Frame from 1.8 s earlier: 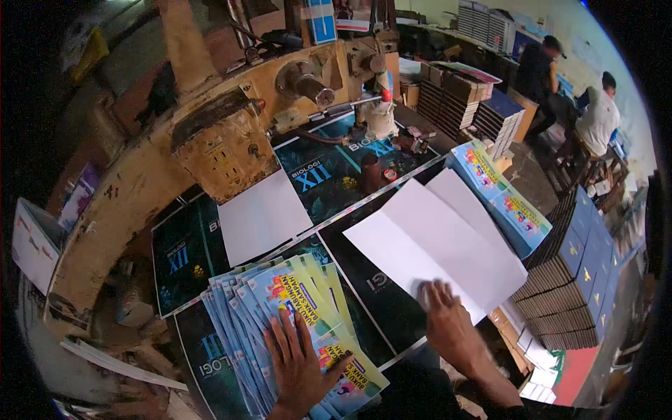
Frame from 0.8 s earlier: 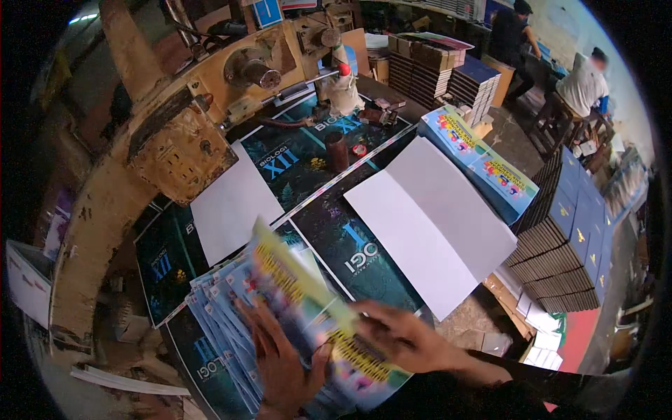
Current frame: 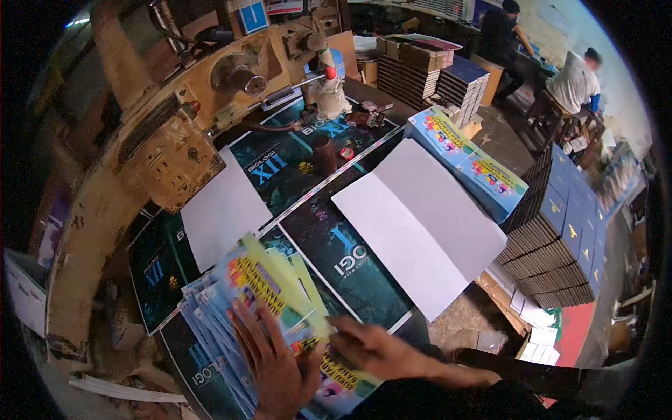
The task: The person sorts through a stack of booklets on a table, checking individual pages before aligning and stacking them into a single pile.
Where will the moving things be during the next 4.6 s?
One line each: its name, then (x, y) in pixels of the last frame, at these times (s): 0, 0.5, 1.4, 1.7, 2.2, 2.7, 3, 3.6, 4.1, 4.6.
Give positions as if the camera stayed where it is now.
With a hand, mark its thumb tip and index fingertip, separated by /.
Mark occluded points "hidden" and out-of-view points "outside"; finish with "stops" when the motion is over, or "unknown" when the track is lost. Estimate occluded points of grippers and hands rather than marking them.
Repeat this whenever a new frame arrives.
booklet with blue and yellow cover: (294, 320) (300, 337) hidden hidden hidden hidden hidden hidden hidden hidden
booklet with blue and yellow cover: (420, 226) (405, 224) (323, 298) (295, 336) hidden hidden hidden hidden hidden hidden
booklet with blue and yellow cover: hidden hidden (408, 221) (408, 221) (301, 322) (291, 335) hidden hidden hidden hidden
booklet with blue and yellow cover: hidden hidden hidden hidden (418, 224) (414, 216) (294, 328) hidden hidden hidden
booklet with blue and yellow cover: hidden hidden hidden hidden hidden hidden (414, 228) (306, 329) (299, 329) hidden
booklet with blue and yellow cover: hidden hidden hidden hidden hidden hidden hidden (421, 225) (412, 222) (298, 331)
left hand: (320, 342)/(260, 307) (311, 343)/(283, 313) (309, 344)/(247, 307) (312, 342)/(264, 313) (303, 342)/(248, 301) (298, 345)/(275, 313) (310, 343)/(269, 308) (322, 349)/(255, 304) (332, 350)/(271, 312) (323, 346)/(268, 309)
right hand: (336, 355)/(327, 318) (419, 280)/(414, 253) (363, 316)/(350, 299) (358, 288)/(382, 240) (341, 335)/(331, 320) (401, 282)/(397, 252) (323, 343)/(323, 310) (341, 337)/(333, 321) (406, 270)/(404, 251) (347, 318)/(350, 276)

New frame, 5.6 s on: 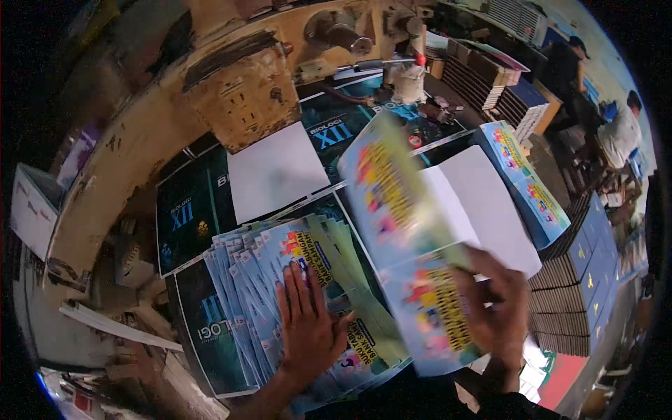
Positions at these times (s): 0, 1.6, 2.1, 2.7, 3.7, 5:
booklet with blue and yellow cover: hidden (476, 226) (333, 301) hidden hidden hidden
booklet with blue and yellow cover: hidden hidden (477, 233) (381, 270) (338, 304) hidden
left hand: (351, 314)/(312, 274) (346, 307)/(300, 266) (354, 314)/(314, 264) (355, 310)/(311, 258) (359, 317)/(313, 271) (231, 326)/(212, 317)
right hand: (453, 275)/(454, 243) (438, 272)/(466, 239) (373, 329)/(379, 295) (423, 311)/(414, 290) (423, 274)/(446, 245) (360, 313)/(370, 284)

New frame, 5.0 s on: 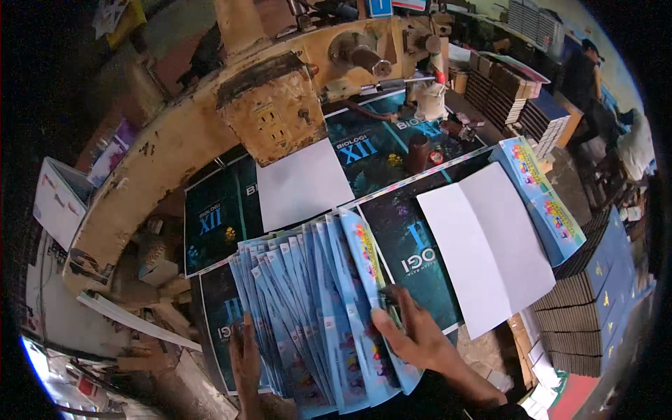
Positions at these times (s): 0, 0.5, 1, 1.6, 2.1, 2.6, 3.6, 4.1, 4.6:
stack of folded blue booklets: (320, 310) (333, 314) (373, 300) (384, 290) (393, 281) (397, 277) (330, 303) (334, 287) (324, 285)
left hand: (249, 327)/(231, 317) (286, 325)/(286, 313) (351, 319)/(306, 293) (355, 289)/(341, 283) (390, 275)/(377, 274) (389, 325)/(383, 270) (327, 330)/(315, 294) (282, 331)/(258, 293) (298, 311)/(259, 285)
right hand: (371, 318)/(384, 293) (345, 356)/(380, 283) (408, 299)/(425, 266) (398, 314)/(449, 251) (383, 334)/(435, 255) (403, 306)/(415, 265) (340, 331)/(343, 275) (314, 320)/(329, 266) (347, 317)/(358, 238)

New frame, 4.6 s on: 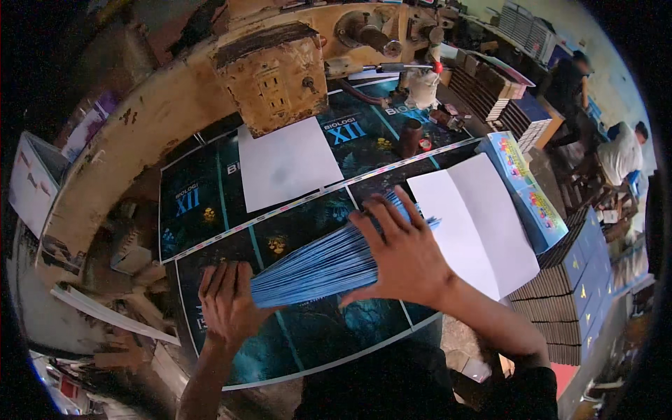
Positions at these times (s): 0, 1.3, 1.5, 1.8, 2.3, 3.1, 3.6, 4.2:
stack of folded blue booklets: (320, 268) (336, 304) (333, 304) (338, 304) (341, 292) (346, 297) (336, 288) (340, 291)
left hand: (287, 297)/(246, 269) (296, 346)/(276, 278) (324, 350)/(285, 272) (347, 348)/(317, 262) (331, 341)/(312, 259) (344, 318)/(303, 272) (339, 309)/(299, 276) (346, 317)/(297, 273)
right hand: (343, 302)/(356, 218) (397, 320)/(364, 251) (395, 316)/(366, 248) (399, 320)/(368, 260) (361, 367)/(346, 270) (314, 331)/(344, 263) (319, 292)/(328, 262) (369, 274)/(388, 254)

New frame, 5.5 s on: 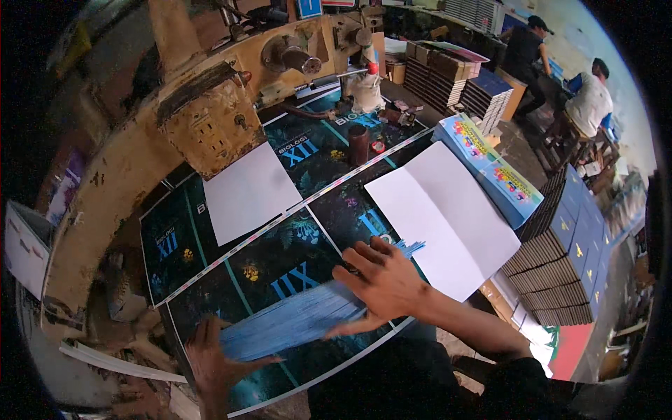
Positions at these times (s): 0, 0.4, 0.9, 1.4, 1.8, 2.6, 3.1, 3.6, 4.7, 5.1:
stack of folded blue booklets: (302, 315) (309, 320) (312, 308) (314, 323) (318, 327) (334, 314) (359, 300) (352, 305) (340, 308) (325, 316)
left hand: (276, 357)/(228, 333) (252, 372)/(221, 340) (258, 358)/(238, 331) (248, 354)/(220, 337) (253, 354)/(222, 340) (270, 358)/(233, 343) (304, 361)/(257, 340) (286, 349)/(269, 324) (261, 347)/(227, 343) (252, 359)/(218, 353)
right hand: (331, 309)/(345, 266) (392, 320)/(372, 250) (380, 328)/(382, 240) (381, 335)/(374, 263) (408, 323)/(384, 236) (425, 231)/(376, 234) (409, 240)/(415, 189) (262, 372)/(249, 314) (373, 273)/(374, 235) (401, 340)/(392, 260)

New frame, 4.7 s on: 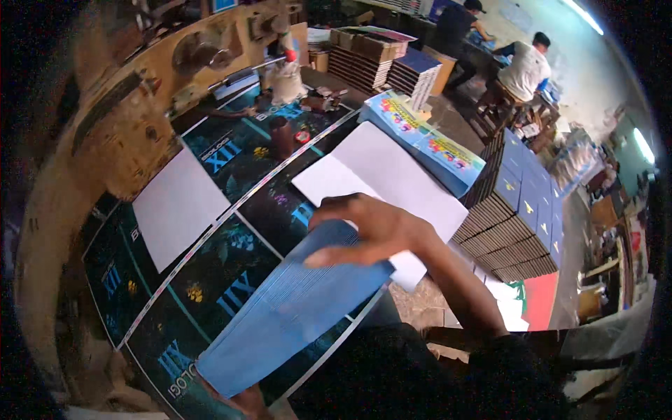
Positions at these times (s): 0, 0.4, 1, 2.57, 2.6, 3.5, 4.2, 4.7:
stack of folded blue booklets: (294, 310) (282, 321) (271, 327) (272, 334) (266, 337) (273, 336) (259, 321) (161, 328)
left hand: (229, 365)/(195, 368) (224, 379)/(191, 381) (234, 382)/(197, 381) (288, 366)/(246, 311) (285, 364)/(244, 310) (287, 356)/(242, 326) (226, 357)/(184, 329) (215, 353)/(178, 320)
right hand: (317, 268)/(312, 228) (365, 331)/(336, 251) (349, 316)/(342, 260) (381, 358)/(333, 237) (360, 366)/(307, 251) (302, 312)/(280, 295) (292, 306)/(264, 273) (249, 348)/(229, 277)

